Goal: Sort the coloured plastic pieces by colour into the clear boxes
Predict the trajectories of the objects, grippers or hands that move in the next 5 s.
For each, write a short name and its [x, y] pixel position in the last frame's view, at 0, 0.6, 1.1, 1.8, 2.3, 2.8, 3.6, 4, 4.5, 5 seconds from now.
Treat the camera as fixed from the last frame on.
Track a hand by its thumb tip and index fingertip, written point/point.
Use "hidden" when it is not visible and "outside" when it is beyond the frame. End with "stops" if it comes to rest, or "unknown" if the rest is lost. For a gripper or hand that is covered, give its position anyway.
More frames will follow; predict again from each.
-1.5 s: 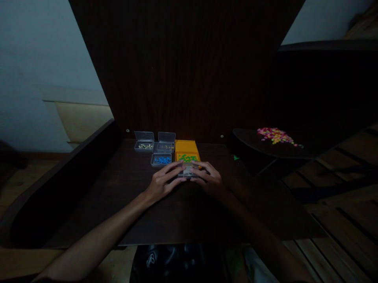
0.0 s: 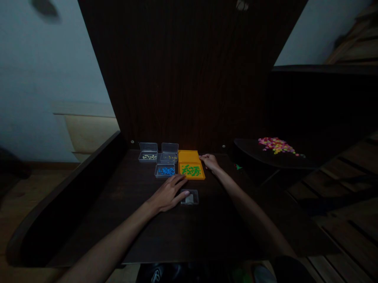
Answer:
yellow box of green pieces: [191, 168] [193, 169] [193, 174] [194, 176] stops
clear box of blue pieces: [165, 171] [165, 171] [165, 171] [165, 171] [165, 171] [167, 171] [188, 177] stops
left hand: [187, 194]/[189, 181] [187, 193]/[188, 184] [180, 178]/[178, 168] [183, 184]/[184, 177] [166, 179]/[152, 150] [166, 176]/[158, 156] [185, 185]/[179, 172] [186, 184]/[186, 171] [186, 184]/[187, 174] [186, 188]/[189, 173]
right hand: [199, 157]/[200, 159] [202, 158]/[202, 157] [205, 164]/[204, 165] [203, 173]/[202, 171] [204, 173]/[201, 171] [206, 170]/[202, 170] [191, 187]/[191, 170] [192, 186]/[188, 176] stops

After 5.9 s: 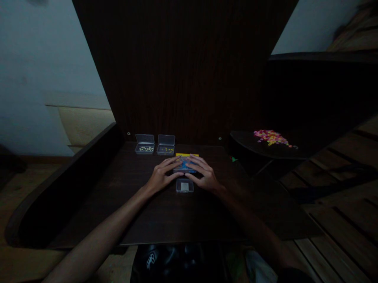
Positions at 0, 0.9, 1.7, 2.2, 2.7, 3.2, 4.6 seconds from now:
clear box of yellow pieces: [166, 148] [166, 148] [163, 156] [164, 157] [165, 154] [186, 162] [190, 161]
left hand: [181, 175]/[184, 163] [168, 163]/[165, 152] [162, 162]/[153, 144] [163, 164]/[153, 145] [165, 160]/[159, 150] [181, 170]/[178, 160] [185, 169]/[183, 152]
right hand: [188, 175]/[185, 163] [193, 166]/[196, 151] stops

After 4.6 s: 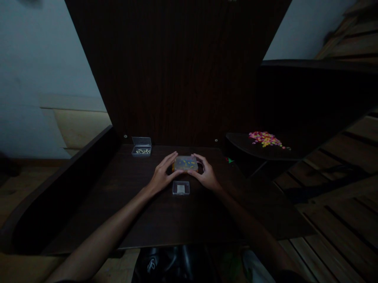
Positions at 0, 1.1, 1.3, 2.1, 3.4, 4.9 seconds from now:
clear box of white pieces: [142, 150] [142, 150] [142, 150] [142, 149] [168, 149] [188, 151]
left hand: [181, 172]/[179, 155] [179, 174]/[176, 159] [179, 174]/[175, 159] [148, 157]/[133, 141] [166, 157]/[159, 143] [182, 158]/[186, 151]
right hand: [189, 171]/[193, 155] [189, 166]/[192, 152] [188, 168]/[192, 153] [188, 168]/[194, 151] [192, 164]/[198, 148] [192, 156]/[187, 152]

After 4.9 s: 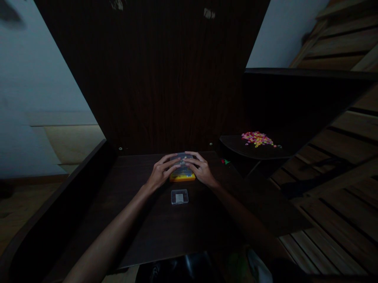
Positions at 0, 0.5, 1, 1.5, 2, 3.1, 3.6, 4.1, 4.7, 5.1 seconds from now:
small clear box with white label: [180, 197] [180, 197] [180, 197] [180, 197] [180, 197] [180, 197] [183, 172] [184, 159] stops
left hand: [178, 168]/[181, 160] [178, 169]/[181, 160] [178, 170]/[181, 159] [180, 170]/[181, 159] [181, 169]/[178, 155] [176, 207]/[177, 190] [180, 179]/[180, 170] [181, 164]/[182, 158] [181, 165]/[180, 156] [175, 175]/[165, 156]
right hand: [187, 165]/[182, 161] [184, 169]/[182, 161] [185, 167]/[182, 160] [185, 168]/[183, 161] [187, 169]/[185, 157] [195, 172]/[196, 155] [194, 174]/[195, 158] [194, 176]/[194, 160] [193, 177]/[193, 160] [189, 181]/[193, 160]

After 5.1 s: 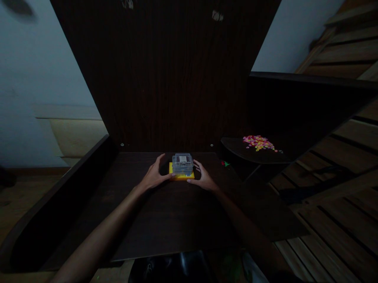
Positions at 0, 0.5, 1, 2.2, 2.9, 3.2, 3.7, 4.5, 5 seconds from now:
small clear box with white label: [183, 159] [183, 159] [194, 155] [211, 145] stops
yellow box of green pieces: [181, 175] [181, 175] [191, 170] [206, 158] stops
clear box of blue pieces: [183, 171] [183, 171] [193, 166] [208, 155] stops
clear box of yellow pieces: [183, 167] [183, 167] [193, 163] [209, 152] stops
clear box of white pieces: [182, 164] [182, 163] [193, 159] [209, 148] stops
left hand: [175, 174]/[165, 154] [174, 180]/[174, 170] [183, 175]/[184, 167] [196, 165]/[194, 157] [164, 180]/[166, 170] [165, 183]/[167, 171] [166, 187]/[168, 175] stops
right hand: [188, 181]/[193, 160] [185, 180]/[190, 163] [194, 174]/[197, 164] [211, 163]/[214, 155] [198, 173]/[198, 166] [183, 184]/[183, 171] [181, 189]/[180, 174] unknown

